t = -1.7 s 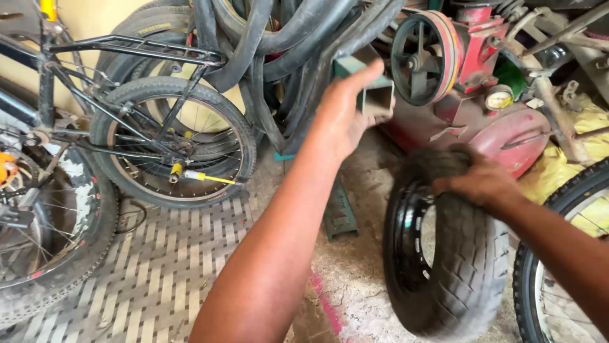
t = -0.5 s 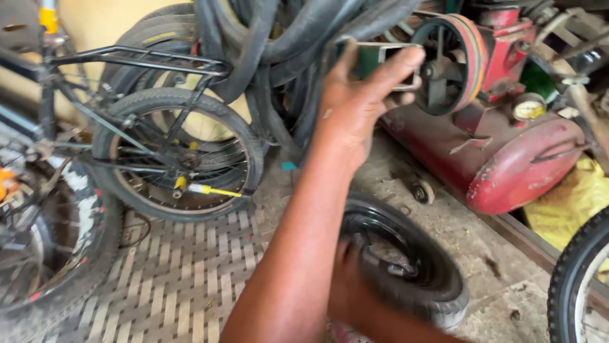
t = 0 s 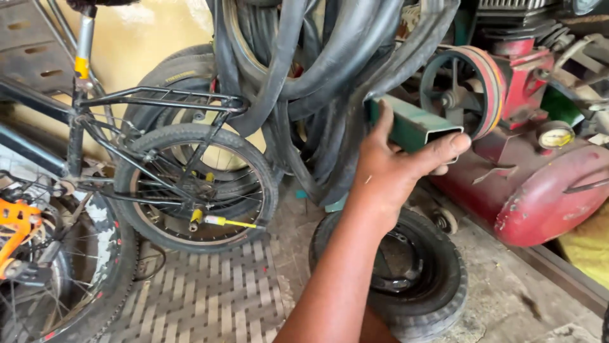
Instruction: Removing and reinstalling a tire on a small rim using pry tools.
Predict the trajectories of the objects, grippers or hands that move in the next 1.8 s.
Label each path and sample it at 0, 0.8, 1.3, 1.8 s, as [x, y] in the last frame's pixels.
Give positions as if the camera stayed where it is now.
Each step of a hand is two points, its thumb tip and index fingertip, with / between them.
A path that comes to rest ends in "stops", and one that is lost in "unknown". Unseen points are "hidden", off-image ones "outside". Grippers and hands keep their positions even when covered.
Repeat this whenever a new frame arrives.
small black tire on rim: [395, 267] [364, 256] [348, 256] [354, 233]
teal bead breaker lever: [411, 122] [391, 121] [381, 150] [384, 128]
left hand: [462, 140]/[424, 101] [425, 129]/[372, 99] [415, 176]/[372, 131] [328, 204]/[326, 209]
right hand: [302, 300]/[332, 269] [382, 301]/[384, 303] [395, 269]/[391, 273] [400, 165]/[404, 130]

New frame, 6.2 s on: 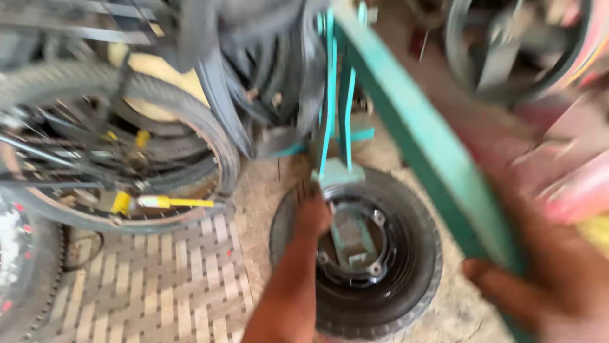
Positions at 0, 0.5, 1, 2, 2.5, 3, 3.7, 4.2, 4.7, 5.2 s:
small black tire on rim: [356, 248] [350, 250] [350, 250] [350, 250] [350, 250] [350, 250] [350, 250] [352, 240] [348, 235] [345, 257]
teal bead breaker lever: hidden [375, 127] [330, 104] [319, 150] [313, 163] [327, 194] [345, 153] [361, 132] [377, 126] [387, 116]
left hand: [333, 204]/[318, 183] [356, 161]/[362, 192] [400, 191]/[351, 201] [384, 233]/[353, 240] [371, 242]/[344, 245] [375, 263]/[336, 242] [389, 224]/[353, 223] [350, 254]/[344, 249] [358, 312]/[357, 283] outside/[355, 315]

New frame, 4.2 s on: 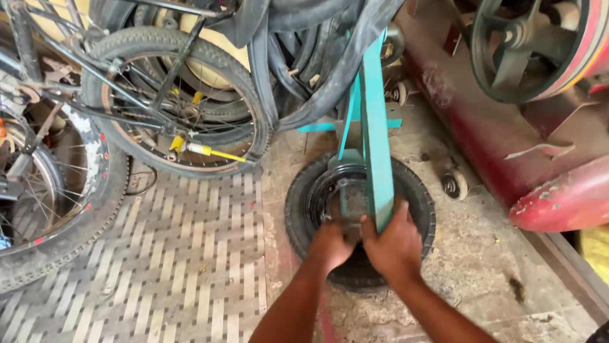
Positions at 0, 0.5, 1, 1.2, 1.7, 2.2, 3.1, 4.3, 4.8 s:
small black tire on rim: [358, 214] [355, 212] [351, 229] [354, 241] [335, 285] [218, 252] [298, 244] [350, 230] [358, 227]
teal bead breaker lever: [376, 129] [388, 127] [392, 126] [384, 117] [389, 129] [375, 132] [346, 126] [390, 110] [397, 98]
left hand: [356, 222]/[351, 220] [357, 270]/[359, 248] [348, 300]/[354, 272] [352, 333]/[360, 290] outside/[328, 308] [176, 224]/[171, 211] [374, 274]/[350, 279] [377, 277]/[362, 295] [347, 269]/[353, 279]
right hand: [366, 217]/[395, 198] [381, 204]/[418, 175] [398, 185]/[413, 141] [397, 173]/[408, 126] [399, 188]/[413, 159] [390, 171]/[404, 140] [355, 166]/[360, 121] [416, 144]/[411, 85] [428, 138]/[426, 84]

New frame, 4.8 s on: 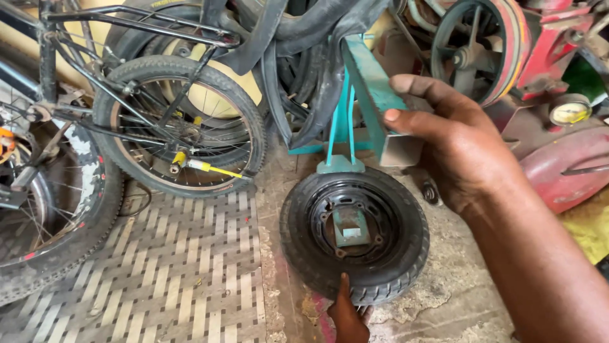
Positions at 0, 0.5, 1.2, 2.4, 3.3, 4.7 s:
small black tire on rim: [354, 233] [349, 215] [361, 220] [354, 229] [360, 175] [360, 175]
teal bead breaker lever: [374, 93] [382, 100] [418, 128] [437, 156] [393, 121] [347, 139]
left hand: [344, 273]/[350, 286] [352, 260]/[343, 279] [353, 202]/[341, 194] [329, 177]/[327, 178] [379, 53]/[363, 69] [388, 163]/[355, 177]
right hand: [394, 116]/[394, 86] [402, 125]/[404, 95] [438, 172]/[445, 124] [457, 212]/[455, 141] [394, 168]/[433, 155] [382, 253]/[412, 203]

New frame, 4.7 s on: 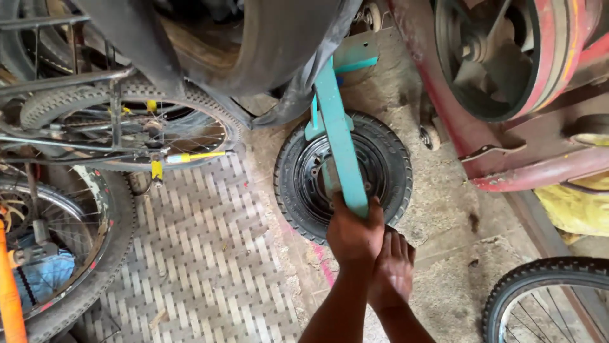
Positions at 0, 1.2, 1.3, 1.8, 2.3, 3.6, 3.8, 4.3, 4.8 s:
small black tire on rim: [343, 177] [343, 177] [343, 177] [343, 177] [343, 177] [343, 177] [343, 177] [350, 143] [350, 150]
teal bead breaker lever: [341, 141] [342, 139] [339, 141] [330, 150] [337, 147] [362, 130] [364, 117] [411, 124] [414, 129]
left hand: [375, 197]/[347, 194] [378, 199]/[353, 195] [376, 199]/[351, 196] [367, 205]/[345, 200] [371, 202]/[348, 196] [386, 188]/[362, 177] [392, 175]/[367, 163] [301, 164]/[274, 166] [310, 173]/[288, 172]
right hand: [362, 252]/[389, 217] [349, 250]/[385, 213] [348, 255]/[382, 220] [351, 248]/[377, 215] [358, 243]/[378, 216] [368, 244]/[389, 225] [368, 220]/[394, 193] [397, 206]/[446, 163] [400, 226]/[453, 179]

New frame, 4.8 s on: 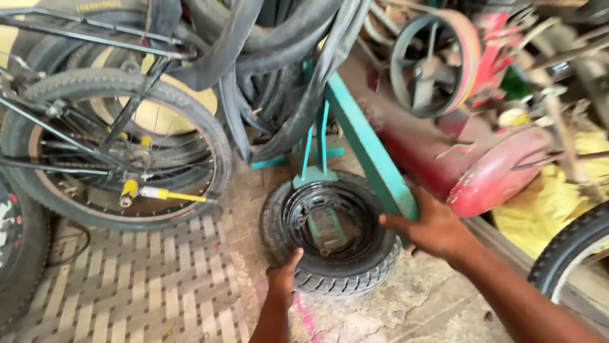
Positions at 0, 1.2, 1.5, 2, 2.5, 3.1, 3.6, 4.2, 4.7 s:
small black tire on rim: [331, 231] [292, 278] [210, 302] [196, 319] [228, 334] [329, 271] [353, 288] outside hidden
teal bead breaker lever: [366, 143] [412, 31] [368, 91] [320, 141] stops
left hand: [299, 251]/[276, 266] [234, 244]/[205, 256] [185, 255]/[136, 248] [165, 290]/[120, 225] [173, 315]/[186, 223] [295, 254]/[294, 178] [401, 203]/[396, 188] outside unknown
right hand: [382, 218]/[406, 186] [602, 36]/outside [440, 92]/[415, 119] [346, 223]/[353, 220] [285, 261]/[306, 180] [361, 266]/[381, 190] [401, 324]/[466, 279] outside unknown

